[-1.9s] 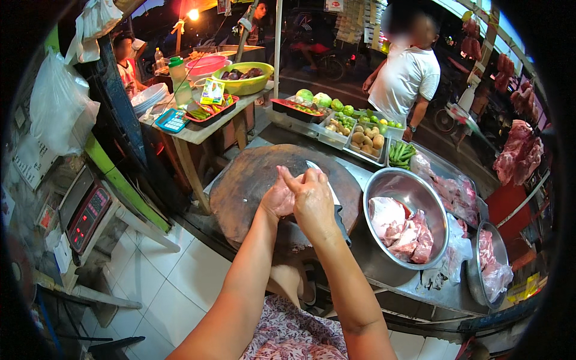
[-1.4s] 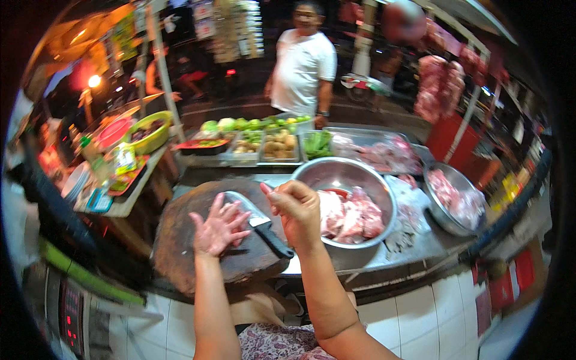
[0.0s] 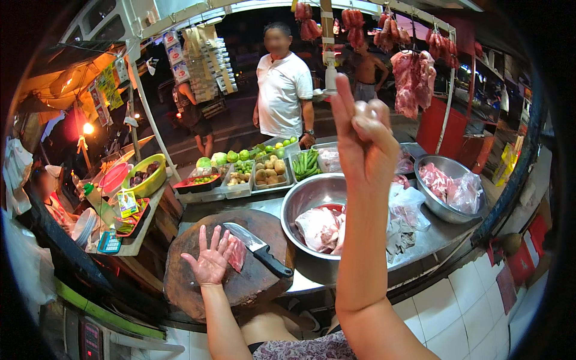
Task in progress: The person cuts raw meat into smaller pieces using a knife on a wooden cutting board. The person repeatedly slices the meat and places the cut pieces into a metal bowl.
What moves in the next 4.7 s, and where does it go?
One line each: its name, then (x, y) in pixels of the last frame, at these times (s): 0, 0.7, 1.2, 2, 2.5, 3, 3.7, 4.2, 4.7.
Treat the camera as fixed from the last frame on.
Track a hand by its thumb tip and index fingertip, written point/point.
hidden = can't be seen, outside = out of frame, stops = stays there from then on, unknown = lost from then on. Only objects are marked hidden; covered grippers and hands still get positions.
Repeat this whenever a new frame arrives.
left hand: (180, 255)/(203, 225) (185, 248)/(208, 225) (186, 247)/(210, 225) (188, 246)/(210, 225) (186, 246)/(208, 225) (189, 244)/(213, 225) (197, 243)/(221, 250) (206, 242)/(211, 249) (198, 242)/(211, 230)
right hand: (358, 124)/(378, 120) (332, 192)/(346, 189) (322, 200)/(337, 198) (383, 229)/(369, 154) (375, 226)/(335, 158) (403, 223)/(357, 168) (468, 155)/(440, 198) (298, 216)/(261, 214) (245, 270)/(242, 260)

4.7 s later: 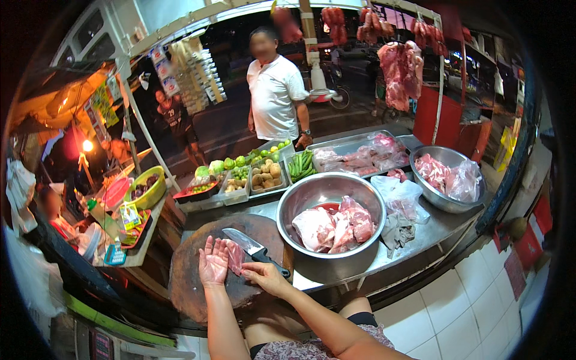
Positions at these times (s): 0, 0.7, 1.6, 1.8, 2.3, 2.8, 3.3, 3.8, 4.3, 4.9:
black-handled kitchen knife: (255, 249) (255, 249) (255, 249) (255, 249) (255, 249) (255, 249) (255, 249) (255, 249) (252, 246) (248, 228)
left hand: (199, 248)/(210, 237) (200, 248)/(210, 237) (227, 247)/(209, 238) (242, 247)/(218, 234) (245, 254)/(216, 241) (246, 254)/(218, 240) (233, 249)/(221, 239) unknown
right hand: (244, 273)/(242, 264) (266, 266)/(264, 254) (261, 262)/(258, 253) (261, 263)/(256, 251) (261, 263)/(257, 253) (261, 263)/(257, 251) (261, 262)/(257, 253) (262, 262)/(257, 249) (260, 263)/(256, 250) (260, 246)/(258, 234)

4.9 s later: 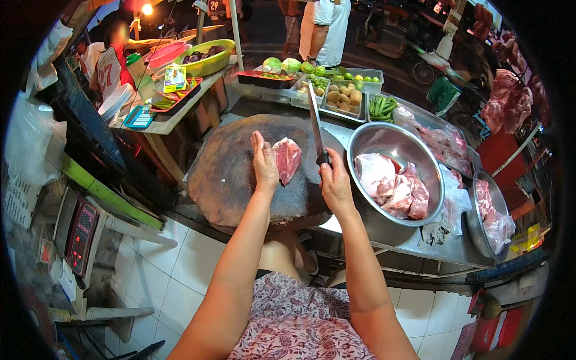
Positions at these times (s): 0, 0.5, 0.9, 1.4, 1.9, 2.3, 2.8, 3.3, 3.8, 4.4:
black-handled kitchen knife: (319, 139) (307, 148) (297, 140) (296, 140) (300, 146) (298, 151) (301, 164) (301, 194) (307, 205) (298, 148)
right hand: (322, 165)/(325, 151) (307, 165)/(319, 138) (294, 170)/(307, 145) (293, 170)/(303, 146) (300, 173)/(307, 148) (301, 184)/(307, 158) (301, 201)/(306, 173) (306, 225)/(310, 197) (315, 236)/(314, 207) (297, 168)/(304, 143)

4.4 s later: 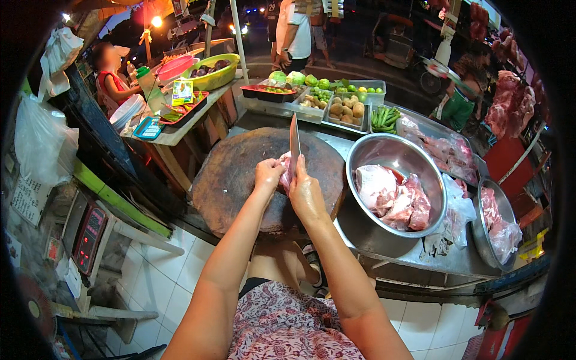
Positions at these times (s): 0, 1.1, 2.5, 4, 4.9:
black-handled kitchen knife: (296, 160) (291, 160) (290, 167) (319, 171) (319, 176)
right hand: (296, 180)/(303, 155) (293, 192)/(298, 166) (301, 193)/(298, 169) (323, 199)/(326, 177) (323, 203)/(326, 181)

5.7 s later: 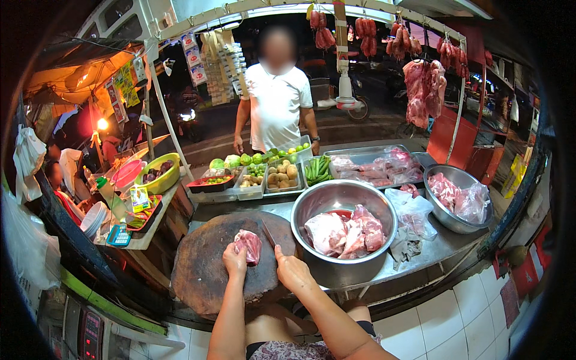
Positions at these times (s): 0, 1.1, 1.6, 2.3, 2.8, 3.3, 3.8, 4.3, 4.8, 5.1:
left hand: (245, 247)/(239, 245) (235, 243)/(236, 245) (231, 243)/(235, 245) (234, 247)/(230, 245) (223, 245)/(226, 249) (243, 246)/(236, 245) stops

